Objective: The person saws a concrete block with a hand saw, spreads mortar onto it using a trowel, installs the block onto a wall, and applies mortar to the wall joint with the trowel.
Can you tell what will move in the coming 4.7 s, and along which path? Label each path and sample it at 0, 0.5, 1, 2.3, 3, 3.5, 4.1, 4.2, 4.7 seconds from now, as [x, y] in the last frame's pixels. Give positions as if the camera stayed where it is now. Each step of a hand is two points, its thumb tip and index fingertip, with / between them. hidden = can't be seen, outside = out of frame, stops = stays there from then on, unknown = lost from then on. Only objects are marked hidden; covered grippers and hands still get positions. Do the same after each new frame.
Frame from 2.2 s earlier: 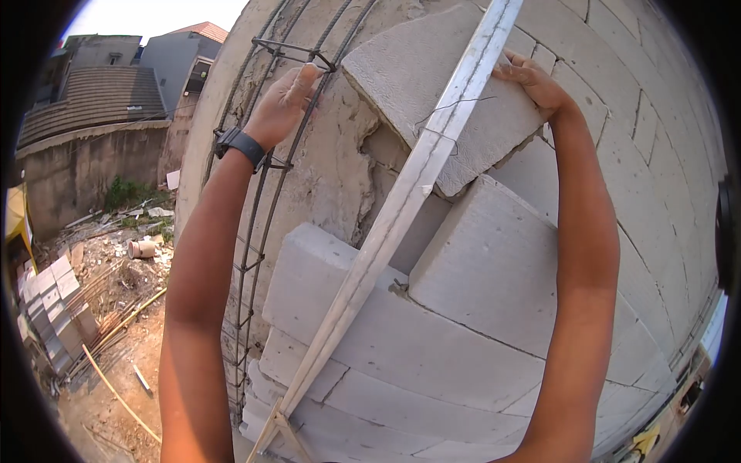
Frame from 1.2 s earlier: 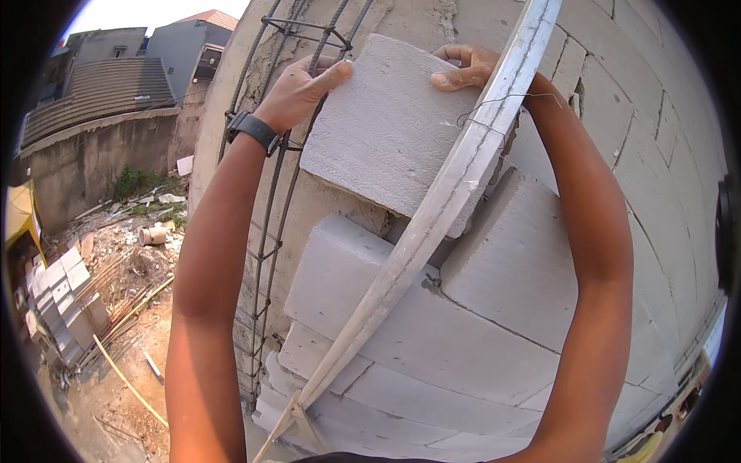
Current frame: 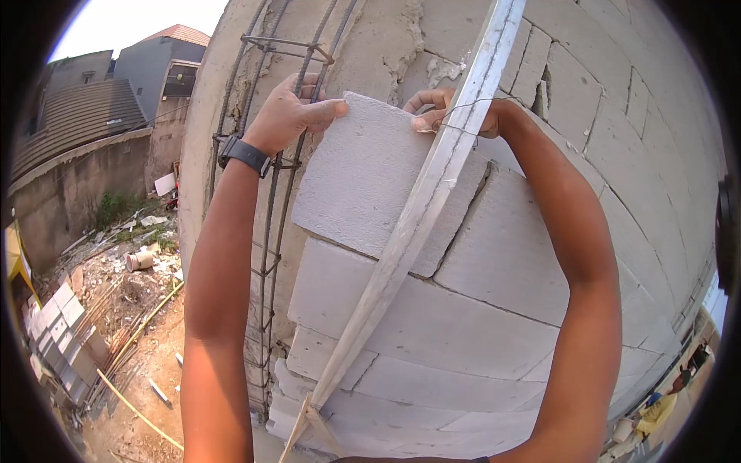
left hand: [348, 106]/[327, 87] [350, 105]/[328, 85] [322, 198]/[296, 153] [304, 215]/[302, 213] [303, 221]/[310, 206] [309, 230]/[308, 202] [300, 225]/[304, 203] stops
right hand: [408, 128]/[407, 117] [461, 133]/[455, 138] [461, 138]/[451, 138] [468, 143]/[455, 136] [465, 145]/[460, 134] [468, 140]/[461, 136] [464, 130]/[454, 128] [471, 133]/[465, 129] [463, 133]/[471, 125]

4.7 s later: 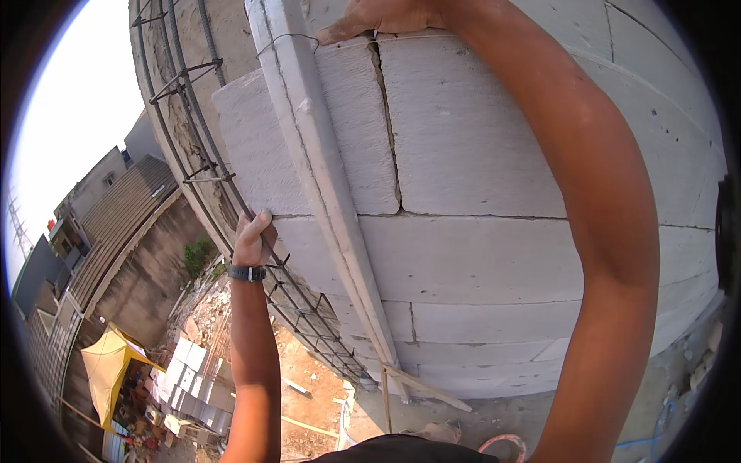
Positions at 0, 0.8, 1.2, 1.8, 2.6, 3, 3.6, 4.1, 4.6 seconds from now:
cut grey concrete block: [303, 133] [310, 137] [315, 137] [303, 141] [301, 140] [301, 140] [298, 148] [297, 151] [293, 154]
thin tie wire: [286, 37] [286, 37] [286, 37] [286, 37] [273, 46] [288, 35] [299, 25] stops
left hand: [263, 212]/[271, 187] [265, 212]/[274, 183] [272, 212]/[275, 193] [242, 201]/[238, 191] [261, 76]/[260, 61] [260, 49]/[257, 49] [273, 81]/[272, 56] [285, 111]/[273, 57] [282, 120]/[270, 54]
right hand: [322, 38]/[363, 16] [335, 35]/[351, 32] [324, 32]/[352, 36] [349, 13]/[366, 9] [323, 36]/[316, 37] [325, 15]/[321, 17] [351, 65]/[340, 37] [341, 68]/[334, 32] [342, 69]/[338, 28]

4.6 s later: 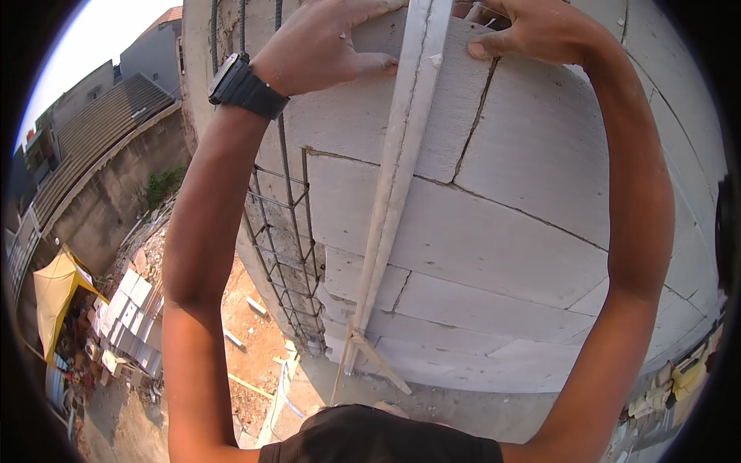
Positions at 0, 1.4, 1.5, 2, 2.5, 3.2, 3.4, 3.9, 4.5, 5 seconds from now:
cut grey concrete block: [388, 95] [397, 85] [399, 88] [396, 90] [405, 96] [390, 90] [390, 91] [385, 91] [389, 90] [392, 88]
left hand: [387, 60]/outside [379, 58]/[410, 3] [382, 60]/[416, 4] [374, 74]/[409, 4] [382, 78]/[410, 11] [380, 78]/outside [381, 76]/[408, 3] [383, 80]/[406, 1] [382, 79]/[403, 1] [382, 69]/[404, 0]
right hand: [478, 49]/[470, 11] [508, 37]/[503, 27] [510, 42]/[501, 30] [494, 59]/[502, 29] [504, 57]/[511, 33] [455, 208]/[447, 179] [451, 204]/[449, 181] [478, 183]/[483, 211] [442, 197]/[449, 216] [550, 163]/[541, 194]

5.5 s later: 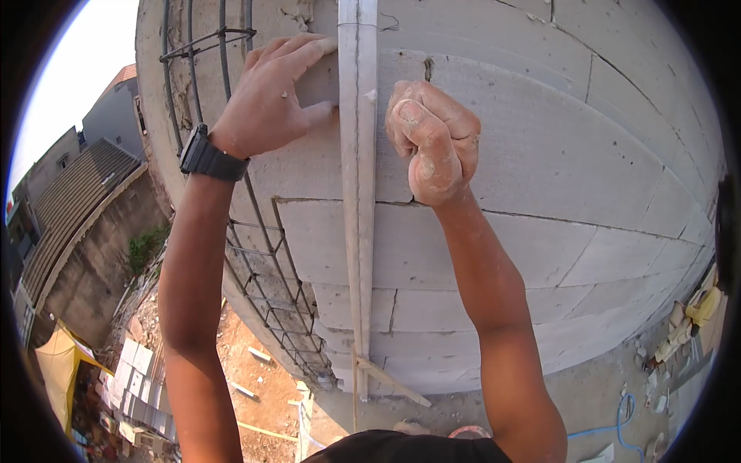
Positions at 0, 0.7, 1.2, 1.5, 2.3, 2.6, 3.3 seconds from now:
thin tie wire: [366, 25] [366, 25] [366, 25] [368, 28] [336, 28] [283, 4] hidden
left hand: [321, 101]/[334, 42] [329, 57]/[339, 41] [324, 54]/[334, 48] [360, 37]/[347, 41] [342, 20]/[342, 38] [311, 2]/[330, 15] outside
right hand: [410, 114]/[415, 146] [449, 114]/[468, 149] [455, 70]/[470, 83] [444, 28]/[440, 15] outside outside unknown

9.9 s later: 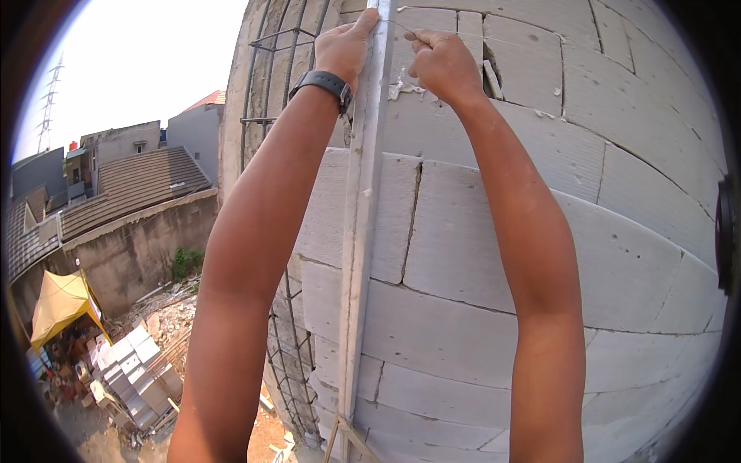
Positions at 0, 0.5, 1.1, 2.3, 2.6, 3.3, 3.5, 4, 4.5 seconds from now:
thin tie wire: [399, 28] [400, 47] [390, 25] [386, 17] [386, 19] hidden hidden hidden [368, 21]
left hand: [382, 9]/[369, 28] [398, 16]/[377, 28] [388, 18]/[374, 30] [376, 12]/[386, 35] [372, 10]/[405, 32] [360, 14]/[383, 22] [362, 28]/[382, 30] [350, 48]/[360, 51] [345, 50]/[333, 51]
right hand: [420, 52]/[407, 40] [403, 43]/[397, 49] [392, 42]/[381, 47] [392, 46]/[377, 47] [400, 42]/[385, 46] [374, 12]/[372, 34] stops

